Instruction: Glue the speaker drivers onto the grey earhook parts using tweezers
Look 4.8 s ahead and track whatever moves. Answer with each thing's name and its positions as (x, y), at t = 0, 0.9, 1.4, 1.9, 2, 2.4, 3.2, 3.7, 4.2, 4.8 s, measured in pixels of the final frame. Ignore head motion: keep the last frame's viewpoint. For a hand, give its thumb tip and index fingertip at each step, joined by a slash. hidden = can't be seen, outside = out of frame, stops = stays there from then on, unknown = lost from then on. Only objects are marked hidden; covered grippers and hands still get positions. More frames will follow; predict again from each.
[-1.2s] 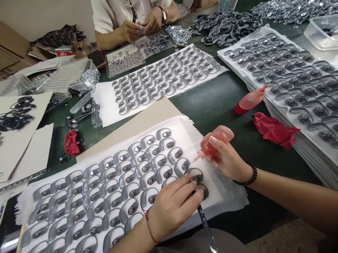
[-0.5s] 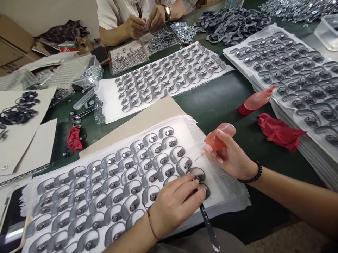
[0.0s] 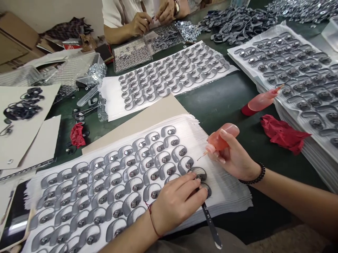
orange glue squeeze bottle: (221, 138) (215, 167) (212, 174) (213, 175) (214, 174) (213, 172) (217, 168) (220, 168) (221, 170) (217, 171)
black tweezers: (206, 212) (213, 216) (213, 216) (213, 215) (213, 215) (212, 214) (179, 203) (170, 185) (171, 173) (172, 167)
left hand: (202, 191)/(205, 191) (205, 195)/(208, 191) (206, 195)/(208, 191) (206, 195)/(208, 191) (206, 195)/(209, 191) (206, 193)/(208, 191) (184, 184)/(193, 182) (181, 174)/(189, 174) (183, 168)/(187, 169) (183, 166)/(186, 166)
right hand: (219, 130)/(215, 147) (203, 175)/(202, 160) (196, 178)/(198, 165) (195, 179)/(197, 166) (197, 178)/(198, 165) (196, 174)/(197, 163) (200, 170)/(202, 162) (201, 170)/(206, 165) (203, 176)/(205, 164) (200, 174)/(203, 165)

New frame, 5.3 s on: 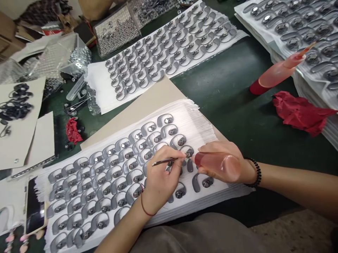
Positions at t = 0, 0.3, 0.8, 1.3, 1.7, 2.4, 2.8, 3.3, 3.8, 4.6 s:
orange glue squeeze bottle: (217, 164) (218, 152) (220, 150) (234, 145) (223, 173) (246, 144) (238, 134) stops
black tweezers: (167, 160) (164, 160) (164, 161) (165, 160) (166, 162) (171, 158) (169, 153) (168, 153) (171, 153) (174, 153)
grey earhook part: (193, 164) (193, 164) (193, 164) (193, 164) (193, 164) (193, 164) (193, 164) (233, 175) (215, 167) (196, 166)
right hand: (197, 169)/(202, 158) (200, 160)/(204, 158) (201, 157)/(205, 155) (210, 151)/(210, 151) (207, 169)/(197, 146) (243, 160)/(270, 126) (226, 165)/(234, 159) (256, 177)/(227, 184) (222, 175)/(218, 170) (206, 190)/(198, 179)

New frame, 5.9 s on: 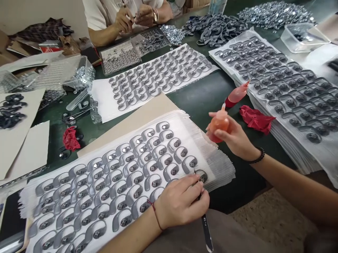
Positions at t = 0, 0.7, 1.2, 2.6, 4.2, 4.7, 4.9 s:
orange glue squeeze bottle: (219, 126) (222, 131) (217, 146) (210, 161) hidden (215, 158) (216, 156)
black tweezers: (204, 219) (203, 211) (209, 212) (214, 211) (210, 207) (182, 197) (178, 189)
left hand: (202, 193)/(205, 196) (200, 189)/(204, 190) (205, 191)/(206, 190) (206, 191)/(208, 190) (204, 189)/(206, 189) (189, 178)/(195, 175) (185, 174)/(194, 171)
right hand: (212, 129)/(209, 118) (228, 131)/(218, 129) (210, 151)/(206, 145) (197, 164)/(200, 160) unknown

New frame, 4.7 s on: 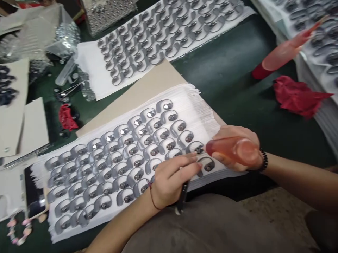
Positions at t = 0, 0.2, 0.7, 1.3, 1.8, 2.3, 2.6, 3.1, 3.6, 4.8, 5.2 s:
orange glue squeeze bottle: (232, 149) (234, 148) (233, 146) (234, 146) (249, 138) (233, 165) (230, 168) (233, 156) (235, 151) (234, 145) (238, 143)
black tweezers: (184, 191) (180, 181) (178, 177) (174, 167) (177, 147) (190, 138) (189, 139) (188, 141) (187, 142) (184, 145) (184, 155)
left hand: (195, 169)/(202, 167) (189, 163)/(201, 162) (191, 163)/(201, 160) (190, 157)/(197, 158) (194, 149)/(196, 148) (201, 145)/(200, 146) (200, 146)/(200, 147) (199, 146)/(200, 147) (197, 146)/(199, 147) (195, 147)/(199, 148) (195, 152)/(200, 153)
right hand: (211, 153)/(216, 149) (213, 151)/(219, 147) (213, 150)/(219, 146) (213, 150)/(218, 146) (223, 149)/(229, 153) (214, 174)/(214, 156) (211, 177)/(212, 159) (212, 160)/(215, 155) (215, 156)/(219, 153) (212, 148)/(217, 149) (215, 149)/(219, 151)

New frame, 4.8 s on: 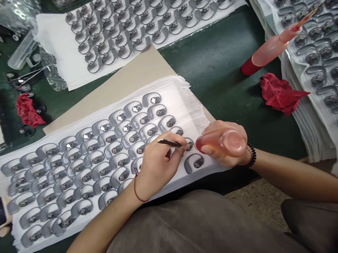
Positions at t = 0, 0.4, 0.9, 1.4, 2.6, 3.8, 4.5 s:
orange glue squeeze bottle: (221, 143) (225, 141) (219, 141) hidden (254, 184) (241, 190) (239, 192)
black tweezers: (171, 143) (170, 155) (169, 166) (207, 232) (213, 225) stops
left hand: (183, 146)/(186, 146) (181, 151)/(187, 152) (181, 157)/(188, 157) (210, 226)/(213, 238) (212, 206)/(217, 208) (210, 205)/(212, 203) (210, 205)/(212, 203)

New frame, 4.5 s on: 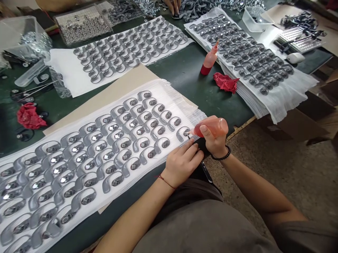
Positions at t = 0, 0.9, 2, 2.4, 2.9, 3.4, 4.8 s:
orange glue squeeze bottle: (210, 128) (215, 130) (216, 130) (216, 130) (216, 131) (212, 131) (218, 127)
black tweezers: (205, 169) (204, 167) (168, 140) (169, 139) (168, 136) stops
left hand: (199, 153)/(201, 154) (195, 152)/(201, 153) (183, 135)/(184, 139) stops

